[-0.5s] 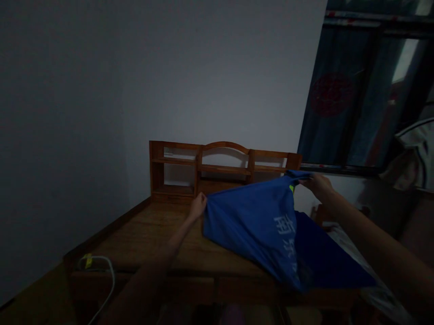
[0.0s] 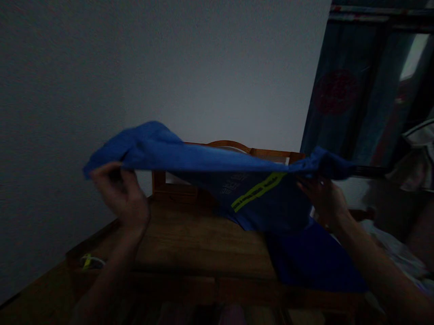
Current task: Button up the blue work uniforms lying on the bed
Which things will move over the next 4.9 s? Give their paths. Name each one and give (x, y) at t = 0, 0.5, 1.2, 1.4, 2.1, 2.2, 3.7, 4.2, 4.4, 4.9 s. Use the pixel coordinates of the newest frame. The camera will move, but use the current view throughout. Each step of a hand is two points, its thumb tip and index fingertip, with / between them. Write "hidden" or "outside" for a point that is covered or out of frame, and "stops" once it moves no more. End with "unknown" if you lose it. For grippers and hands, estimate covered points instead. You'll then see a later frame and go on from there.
blue work jacket with neon reflective stripe: (231, 173) (206, 248) (208, 233) (208, 238) (209, 245) (208, 246) (209, 246) (210, 240) (208, 242) (206, 242)
left hand: (126, 173)/(118, 163) (123, 222)/(112, 214) (234, 237)/(235, 231) (235, 234)/(235, 229) (233, 230)/(234, 228) (233, 230)/(234, 228) (234, 226)/(234, 227) (215, 222)/(215, 219) (214, 225)/(214, 223) (213, 227)/(214, 225)

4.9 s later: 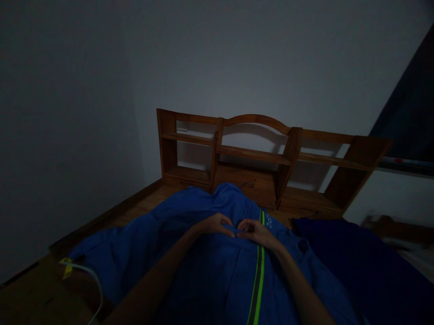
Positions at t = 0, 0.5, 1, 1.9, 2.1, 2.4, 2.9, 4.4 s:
blue work jacket with neon reflective stripe: (222, 256) (222, 259) (223, 259) (224, 258) (225, 258) (225, 259) (226, 259) (236, 254)
left hand: (234, 239)/(234, 233) (234, 240)/(235, 232) (235, 234)/(234, 233) (234, 230)/(236, 227) (234, 231)/(236, 227) (236, 234)/(236, 228) (237, 229)/(236, 226) (235, 229)/(235, 219)
right hand: (239, 236)/(239, 232) (239, 237)/(239, 232) (240, 235)/(241, 232) (240, 229)/(239, 229) (240, 229)/(239, 229) (240, 228)/(239, 229) (240, 231)/(239, 222) (267, 225)/(267, 219)

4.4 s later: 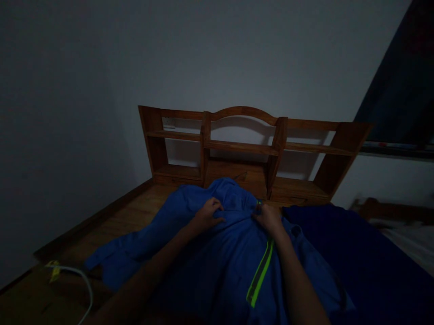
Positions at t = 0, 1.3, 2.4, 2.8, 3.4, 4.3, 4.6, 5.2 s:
left hand: (223, 220)/(224, 211) (219, 216)/(222, 215) (219, 217)/(220, 214) (219, 217)/(221, 213) (221, 213)/(222, 212) (220, 214)/(223, 210) (218, 208)/(217, 205) (233, 216)/(228, 210)
right hand: (255, 215)/(255, 209) (227, 216)/(225, 213) (226, 218)/(225, 217) (225, 217)/(225, 215) (227, 216)/(225, 217) (225, 217)/(223, 214) (236, 208)/(238, 210) (252, 207)/(253, 198)

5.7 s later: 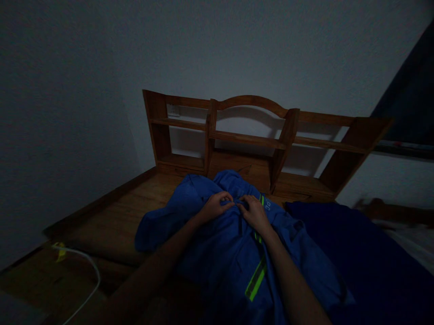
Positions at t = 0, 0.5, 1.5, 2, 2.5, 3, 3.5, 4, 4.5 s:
left hand: (234, 204)/(234, 202) (232, 224)/(237, 202) (234, 205)/(230, 198) (233, 200)/(235, 197) stops

